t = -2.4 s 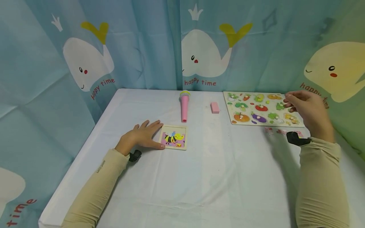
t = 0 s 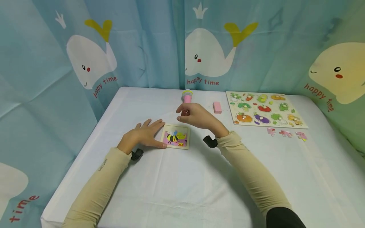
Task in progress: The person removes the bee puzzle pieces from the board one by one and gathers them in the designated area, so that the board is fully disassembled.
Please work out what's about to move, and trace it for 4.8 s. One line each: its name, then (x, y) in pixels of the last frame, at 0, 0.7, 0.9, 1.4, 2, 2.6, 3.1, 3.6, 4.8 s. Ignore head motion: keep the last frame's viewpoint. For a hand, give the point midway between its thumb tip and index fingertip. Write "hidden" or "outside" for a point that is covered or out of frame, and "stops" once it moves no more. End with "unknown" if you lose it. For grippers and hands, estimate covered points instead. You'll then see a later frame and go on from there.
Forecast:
pink puzzle piece with bee tail: (168, 137) (168, 137) (168, 137) (168, 137) (168, 136) (167, 135) (170, 131) (178, 128) (206, 127)
right hand: (185, 116) (177, 133) (176, 135) (176, 136) (176, 135) (176, 131) (178, 128) (186, 126) (215, 126)

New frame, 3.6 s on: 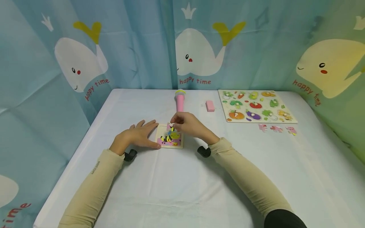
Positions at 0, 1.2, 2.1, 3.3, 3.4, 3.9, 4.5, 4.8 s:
pink puzzle piece with bee tail: (171, 128) (200, 126) (231, 125) (263, 130) (263, 131) (266, 135) stops
right hand: (180, 125) (208, 124) (240, 122) (271, 127) (272, 127) (275, 130) stops

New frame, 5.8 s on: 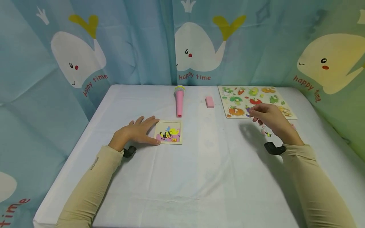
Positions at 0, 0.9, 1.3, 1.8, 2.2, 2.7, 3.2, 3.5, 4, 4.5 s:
right hand: (256, 112) (217, 110) (200, 119) (185, 126) (179, 128) (177, 128) (176, 132) (177, 131) (177, 130) (177, 127)

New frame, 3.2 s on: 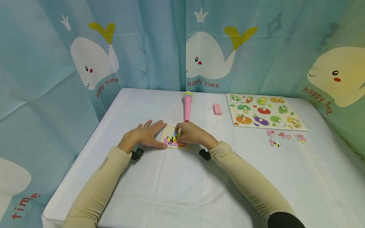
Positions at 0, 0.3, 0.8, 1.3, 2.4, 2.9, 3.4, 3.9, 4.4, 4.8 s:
puzzle piece with striped bee body and blue wing: (175, 137) (175, 137) (175, 136) (175, 136) (176, 135) (187, 134) (203, 133) (218, 133) (232, 133) (246, 133)
right hand: (183, 137) (183, 137) (184, 136) (184, 132) (186, 130) (196, 128) (213, 127) (228, 127) (242, 127) (256, 127)

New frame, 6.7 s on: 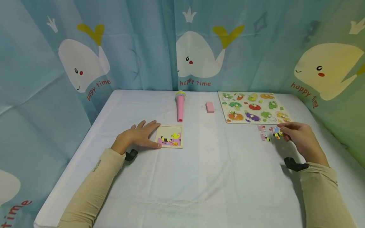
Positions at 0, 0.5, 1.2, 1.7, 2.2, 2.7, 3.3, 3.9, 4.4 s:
right hand: (285, 127) (290, 133) (289, 133) (286, 128) (269, 117) (243, 120) (223, 122) (202, 123) (190, 126)

